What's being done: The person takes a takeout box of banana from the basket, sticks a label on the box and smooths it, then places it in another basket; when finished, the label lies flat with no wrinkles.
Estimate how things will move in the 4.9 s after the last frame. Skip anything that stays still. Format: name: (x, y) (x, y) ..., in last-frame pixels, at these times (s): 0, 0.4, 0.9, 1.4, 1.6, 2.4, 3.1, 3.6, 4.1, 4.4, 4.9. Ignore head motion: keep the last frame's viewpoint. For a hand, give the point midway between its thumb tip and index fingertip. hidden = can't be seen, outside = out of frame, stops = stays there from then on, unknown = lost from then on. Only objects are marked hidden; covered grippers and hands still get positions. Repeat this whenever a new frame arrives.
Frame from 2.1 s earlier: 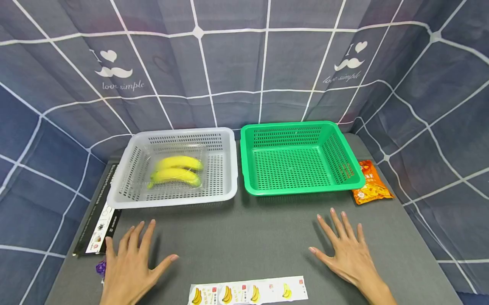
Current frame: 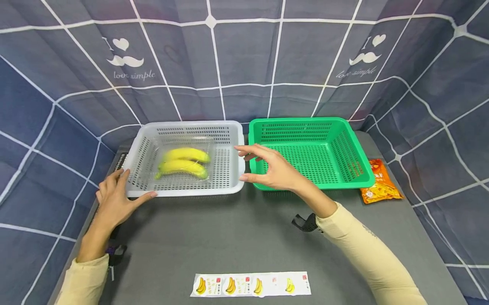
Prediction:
clear plastic box of bananas: (183, 161) (183, 161) (183, 161) (183, 161) (183, 161) (181, 161) (184, 158) (183, 157) (192, 154) (195, 151) (203, 154)
right hand: (235, 164) (221, 152) (206, 145) (201, 142) (200, 143) (195, 148) (198, 143) (200, 139) (212, 134) (219, 131) (230, 134)

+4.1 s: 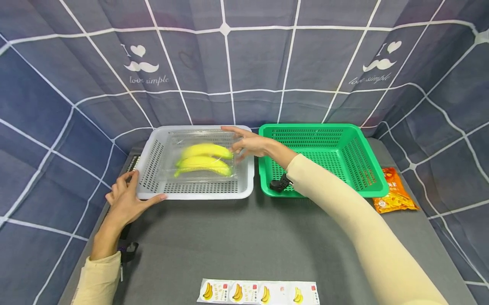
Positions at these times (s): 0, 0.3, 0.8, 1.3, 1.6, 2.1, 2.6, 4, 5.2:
clear plastic box of bananas: (203, 158) (206, 155) (215, 158) (221, 176) (226, 186) (240, 203) (258, 225) (262, 237) (261, 236)
right hand: (223, 138) (230, 135) (241, 139) (250, 153) (257, 164) (272, 181) (293, 203) (291, 220) (290, 218)

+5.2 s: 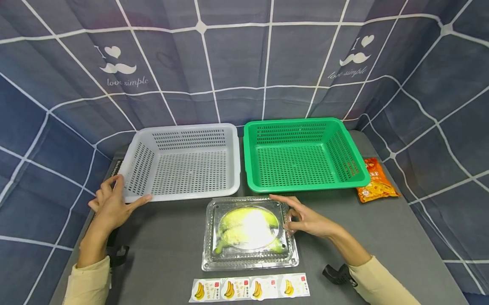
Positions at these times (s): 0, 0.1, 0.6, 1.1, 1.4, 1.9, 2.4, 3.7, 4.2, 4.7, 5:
white strip of banana labels: (250, 287) (250, 287) (250, 287) (250, 287) (250, 287) (250, 287) (249, 287) (241, 283) (236, 281) (232, 266) (242, 246)
single banana sticker label: (264, 287) (264, 287) (264, 287) (264, 287) (264, 287) (264, 287) (264, 287) (256, 281) (250, 286) (241, 281) (251, 261)
left hand: (132, 186) (132, 186) (137, 195) (167, 235) (183, 258) (198, 295) (202, 301) (199, 294) (199, 269) (212, 230) (219, 205)
right hand: (277, 213) (277, 213) (277, 212) (277, 211) (278, 211) (277, 210) (276, 211) (279, 220) (280, 221) (270, 233) (258, 243)

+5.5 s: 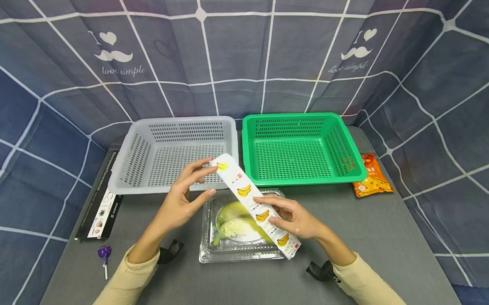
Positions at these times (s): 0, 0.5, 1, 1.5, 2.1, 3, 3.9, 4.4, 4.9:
white strip of banana labels: (254, 205) (255, 198) (257, 193) (256, 194) (251, 192) (257, 189) (269, 198) stops
single banana sticker label: (267, 220) (262, 209) (263, 204) (261, 205) (254, 206) (257, 203) (244, 209) (248, 221) (251, 223)
left hand: (212, 183) (239, 213) (246, 213) (247, 212) (246, 206) (244, 207) (230, 212) (236, 222) (239, 225)
right hand: (260, 213) (258, 201) (259, 193) (258, 194) (256, 194) (260, 191) (271, 194) stops

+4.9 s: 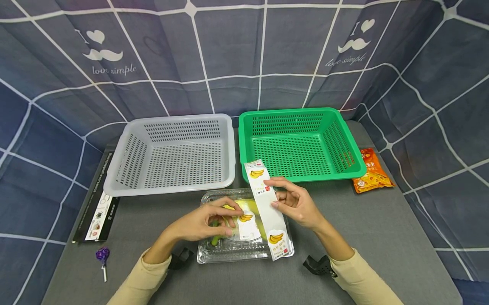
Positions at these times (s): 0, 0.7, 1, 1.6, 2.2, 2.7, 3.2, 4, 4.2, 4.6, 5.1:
white strip of banana labels: (265, 197) (265, 197) (265, 197) (265, 198) (268, 195) (266, 197) (266, 197) (254, 219) (254, 219) (260, 231) (258, 232)
left hand: (236, 226) (235, 226) (241, 243) (239, 231) (236, 238) (241, 243) (238, 239) (225, 216) (221, 212) (225, 219) (229, 235)
right hand: (267, 196) (267, 197) (267, 197) (267, 198) (270, 195) (268, 196) (268, 197) (263, 219) (262, 221) (262, 232) (263, 235)

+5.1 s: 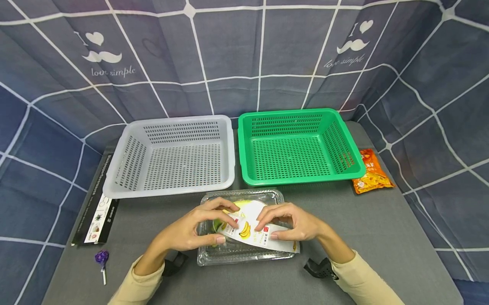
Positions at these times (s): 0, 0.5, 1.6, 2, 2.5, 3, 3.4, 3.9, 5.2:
white strip of banana labels: (258, 234) (263, 242) (224, 278) (224, 275) stops
left hand: (229, 237) (224, 250) (181, 282) (185, 272) (182, 262) (183, 224) (198, 213) (205, 210) (207, 211)
right hand: (263, 237) (263, 240) (270, 221) (267, 226) (270, 224) (298, 193) (328, 169) (334, 161) (334, 162)

